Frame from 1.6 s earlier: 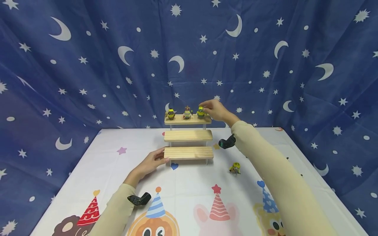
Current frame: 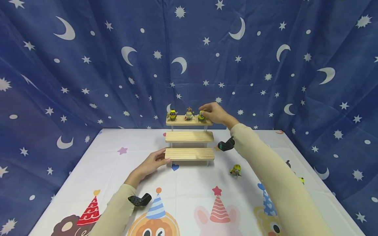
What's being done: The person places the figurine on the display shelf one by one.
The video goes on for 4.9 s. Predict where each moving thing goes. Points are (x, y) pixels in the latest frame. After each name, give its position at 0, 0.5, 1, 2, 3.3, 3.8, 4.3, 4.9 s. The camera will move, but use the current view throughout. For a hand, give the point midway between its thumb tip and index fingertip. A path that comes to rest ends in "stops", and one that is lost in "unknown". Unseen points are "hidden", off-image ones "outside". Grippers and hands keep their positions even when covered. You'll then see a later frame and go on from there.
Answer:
right hand: (199, 111) (199, 110) (200, 111) (200, 112) (215, 111) (227, 129) (244, 143) (250, 148)

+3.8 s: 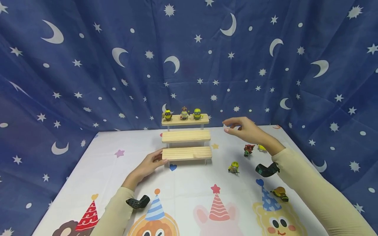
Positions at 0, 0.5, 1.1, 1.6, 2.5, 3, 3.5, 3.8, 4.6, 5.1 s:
brown raccoon figurine in green shirt: (249, 150) (249, 150) (249, 150) (247, 151) (236, 142) (223, 137) (209, 137) (201, 136) (181, 132) (175, 131)
right hand: (222, 127) (240, 140) (247, 144) (246, 146) (236, 136) (224, 132) (210, 130) (202, 128) (182, 124) (174, 124)

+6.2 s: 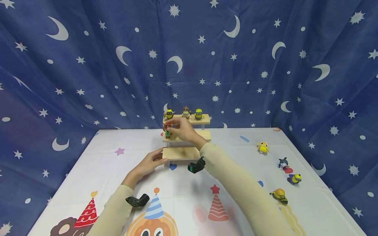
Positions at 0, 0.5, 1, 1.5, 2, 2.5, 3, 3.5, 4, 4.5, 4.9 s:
right hand: (165, 126) (164, 127) (164, 127) (164, 126) (164, 127) (165, 126) (172, 123) (184, 131) (204, 139) (231, 140) (250, 137)

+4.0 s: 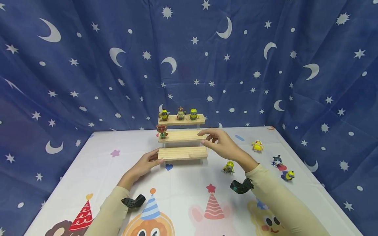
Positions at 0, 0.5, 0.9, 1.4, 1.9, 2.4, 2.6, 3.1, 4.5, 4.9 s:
yellow Pikachu figurine with white hat: (257, 146) (257, 146) (257, 146) (257, 146) (257, 146) (257, 146) (257, 146) (256, 146) (253, 135) (251, 133)
right hand: (199, 138) (225, 139) (244, 136) (256, 130) (258, 130) (260, 137) (261, 142) (259, 144) (252, 132) (250, 130)

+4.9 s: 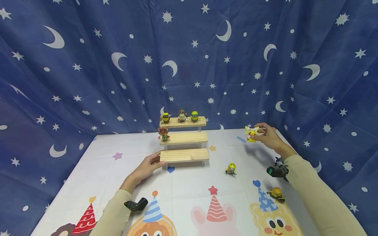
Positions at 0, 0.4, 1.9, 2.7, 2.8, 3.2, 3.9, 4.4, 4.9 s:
yellow Pikachu figurine with white hat: (252, 134) (247, 133) (215, 136) (191, 134) (190, 134) (185, 134) (183, 133) stops
right hand: (252, 131) (248, 131) (215, 135) (191, 132) (189, 132) (184, 132) (182, 132) stops

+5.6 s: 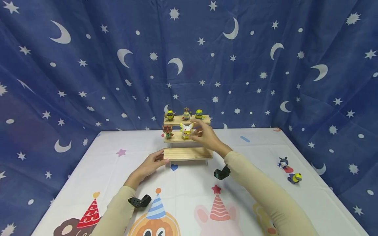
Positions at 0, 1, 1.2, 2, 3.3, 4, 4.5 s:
black and white Kuromi figurine: (283, 162) (283, 162) (283, 162) (283, 162) (283, 162) (283, 162) (275, 157)
right hand: (189, 128) (212, 136) (217, 140) (253, 154) (285, 156) (283, 159) (275, 151)

